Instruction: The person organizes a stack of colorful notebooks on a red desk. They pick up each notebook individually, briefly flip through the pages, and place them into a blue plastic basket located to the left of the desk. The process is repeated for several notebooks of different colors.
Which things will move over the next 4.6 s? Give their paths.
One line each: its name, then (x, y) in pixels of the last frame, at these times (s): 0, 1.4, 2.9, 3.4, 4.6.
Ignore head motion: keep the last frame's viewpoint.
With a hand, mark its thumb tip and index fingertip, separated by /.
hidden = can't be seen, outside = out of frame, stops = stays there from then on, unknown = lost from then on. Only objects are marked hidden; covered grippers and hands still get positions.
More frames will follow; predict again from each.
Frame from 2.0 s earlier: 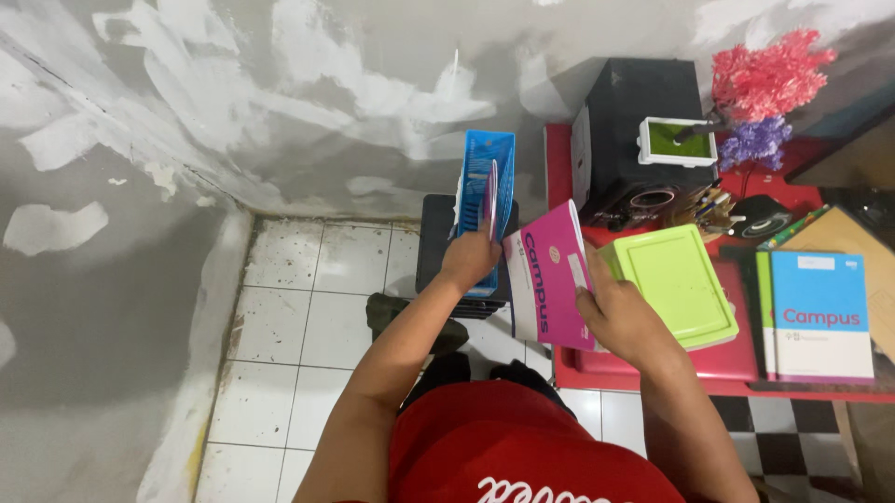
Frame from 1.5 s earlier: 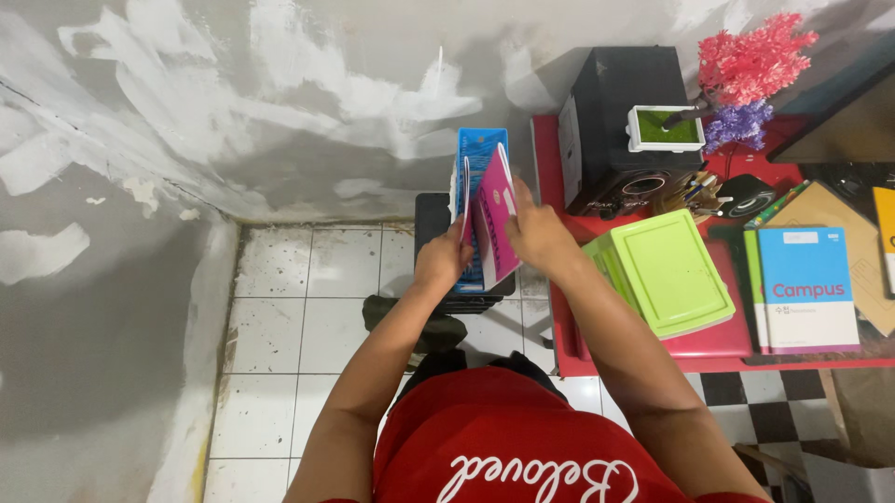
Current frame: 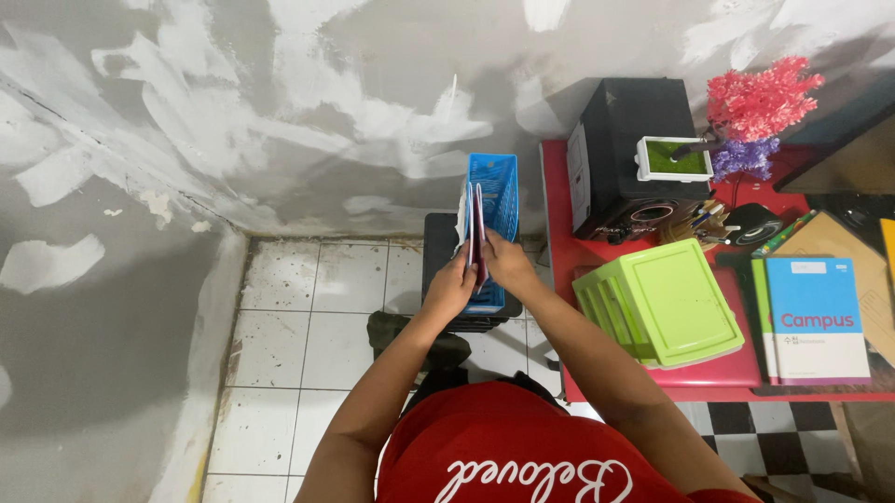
magenta Campus notebook: (480, 235) (476, 226) (495, 246) stops
left hand: (476, 265)/(468, 240) (472, 266)/(459, 238) (826, 442)/(858, 430) outside (832, 326)/(796, 290)
right hand: (485, 243)/(484, 224) (507, 282)/(506, 268) (843, 462)/(882, 424) outside (865, 380)/(861, 340)

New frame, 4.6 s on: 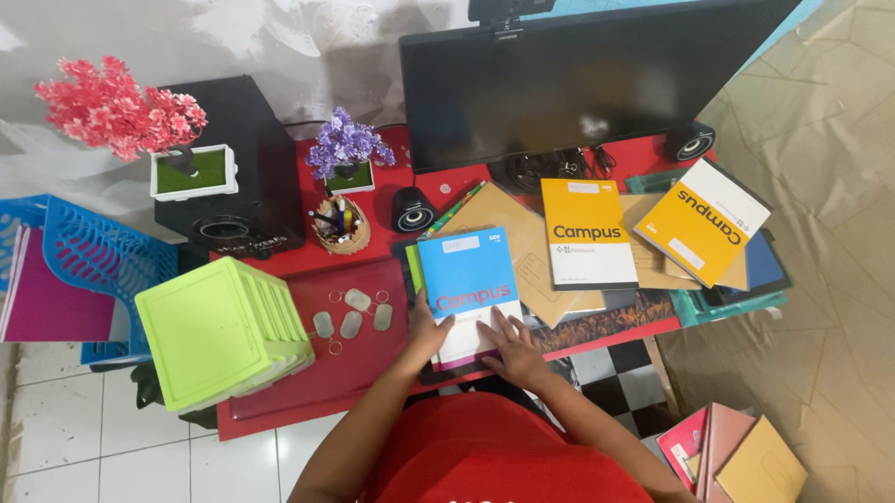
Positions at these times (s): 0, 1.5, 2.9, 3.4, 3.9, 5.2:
blue Campus notebook: (471, 296) (469, 289) (464, 284) (455, 247) (518, 274) (511, 278)
yellow Campus notebook: (587, 233) (584, 243) (514, 263) (527, 264) (531, 242) (531, 242)
yellow Campus notebook: (703, 222) (703, 222) (703, 222) (703, 222) (712, 217) (601, 261)
left hand: (453, 315)/(421, 285) (449, 299)/(437, 281) (466, 292)/(453, 269) (451, 277)/(433, 249) (499, 281)/(484, 259) (493, 289)/(480, 268)
right hand: (483, 363)/(480, 324) (558, 302)/(565, 262) (520, 349)/(507, 322) (546, 327)/(533, 303) (669, 243)/(682, 212) (639, 202)/(631, 217)

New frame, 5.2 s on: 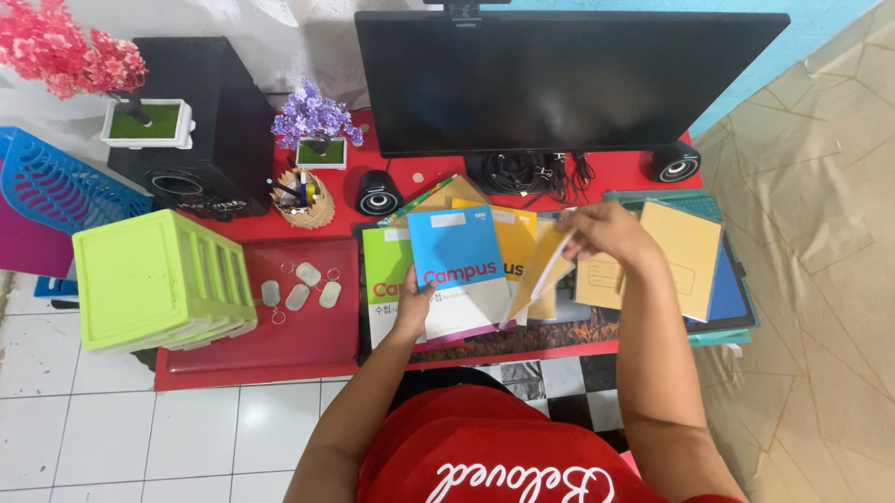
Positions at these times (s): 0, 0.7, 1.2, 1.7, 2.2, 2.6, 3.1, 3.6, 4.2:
magenta Campus notebook: (31, 240) (31, 240) (31, 240) (31, 240) (31, 240) (31, 240) (31, 240) outside outside
blue Campus notebook: (460, 274) (444, 277) (416, 274) (249, 358) outside outside outside outside (10, 214)
yellow Campus notebook: (543, 268) (512, 264) (521, 271) (470, 248) stops
left hand: (435, 282)/(427, 259) (435, 279)/(427, 255) (385, 297)/(370, 262) (149, 436)/(130, 390) outside outside outside outside outside
right hand: (571, 213)/(564, 228) (465, 298)/(468, 261) (474, 276)/(475, 251) (313, 286)/(284, 290) outside/(19, 443) outside outside outside outside

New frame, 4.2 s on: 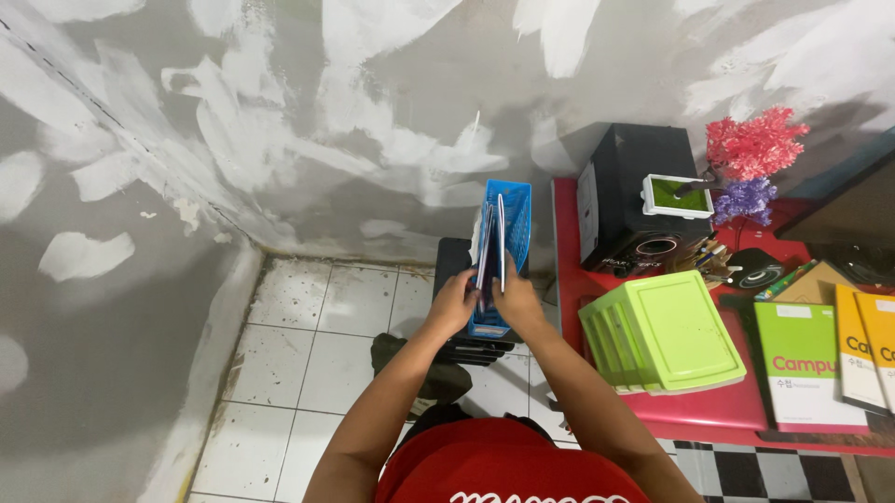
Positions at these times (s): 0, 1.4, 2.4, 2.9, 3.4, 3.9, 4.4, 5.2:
green Campus notebook: (807, 363) (807, 363) (807, 363) (807, 363) (807, 363) (807, 363) (790, 349) (782, 357)
left hand: (478, 293)/(473, 270) (480, 290)/(477, 266) (479, 289)/(477, 267) (492, 296)/(489, 268) (740, 404)/(769, 401) outside (803, 387)/(804, 353) (801, 348)/(793, 339)
right hand: (496, 283)/(512, 251) (491, 286)/(485, 260) (494, 293)/(488, 277) (517, 299)/(515, 278) (772, 437)/(761, 396) outside (873, 438)/(882, 405) (815, 400)/(827, 369)

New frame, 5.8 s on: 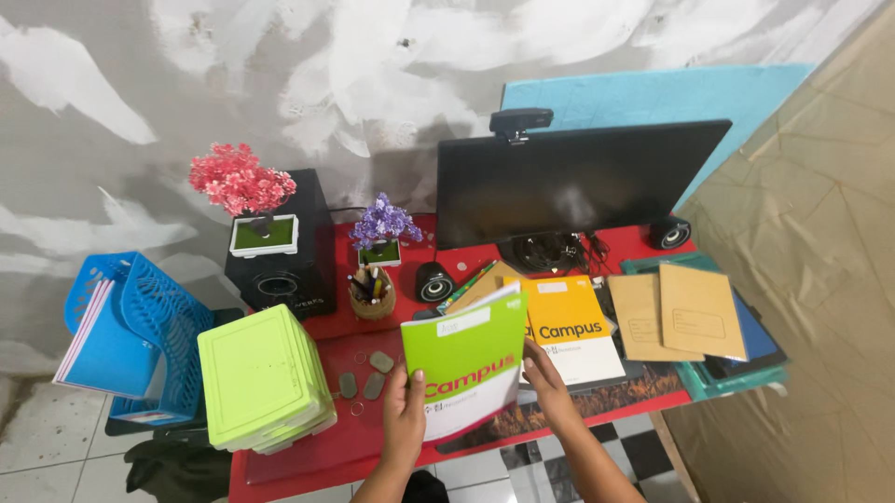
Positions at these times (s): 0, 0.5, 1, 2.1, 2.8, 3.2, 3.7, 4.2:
magenta Campus notebook: (87, 331) (87, 331) (87, 331) (79, 356) (138, 335) stops
blue Campus notebook: (116, 352) (116, 352) (116, 352) (98, 353) (152, 332) stops
green Campus notebook: (466, 366) (469, 490) outside (80, 368) (147, 333) (150, 330) (151, 330) (159, 328)
purplish pink notebook: (80, 330) (80, 330) hidden (55, 361) (113, 337) (110, 335) (102, 336) (100, 335)
left hand: (418, 373)/(429, 364) (399, 473)/(407, 458) outside (19, 437)/(16, 416) (78, 389)/(81, 366) (86, 393)/(88, 373) (92, 385)/(93, 366) (100, 384)/(104, 369)
right hand: (525, 362)/(522, 339) (563, 472)/(516, 427) outside (36, 429)/(45, 371) (109, 383)/(123, 342) (117, 389)/(111, 361) (99, 399)/(98, 367) (96, 389)/(90, 361)

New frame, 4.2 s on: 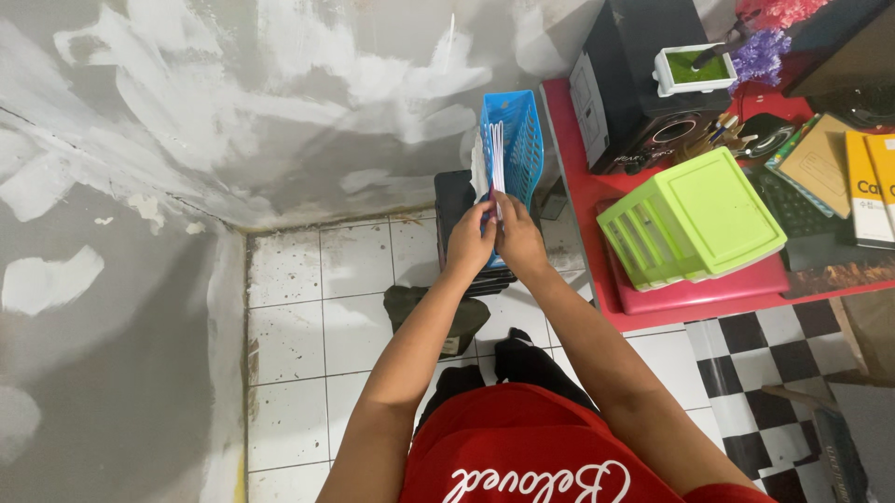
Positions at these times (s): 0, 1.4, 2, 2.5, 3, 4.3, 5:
green Campus notebook: (502, 163) (505, 169) (503, 167) (513, 185) stops
yellow Campus notebook: (885, 184) (885, 184) (885, 184) (885, 184) (885, 184) (885, 184) (865, 176)
left hand: (495, 218)/(491, 202) (484, 211)/(491, 170) (485, 233)/(495, 191) (503, 268)/(513, 232) (692, 349)/(722, 326) outside outside
right hand: (498, 222)/(497, 191) (502, 226)/(496, 199) (501, 238)/(503, 205) (525, 282)/(529, 253) (740, 361)/(746, 323) outside outside

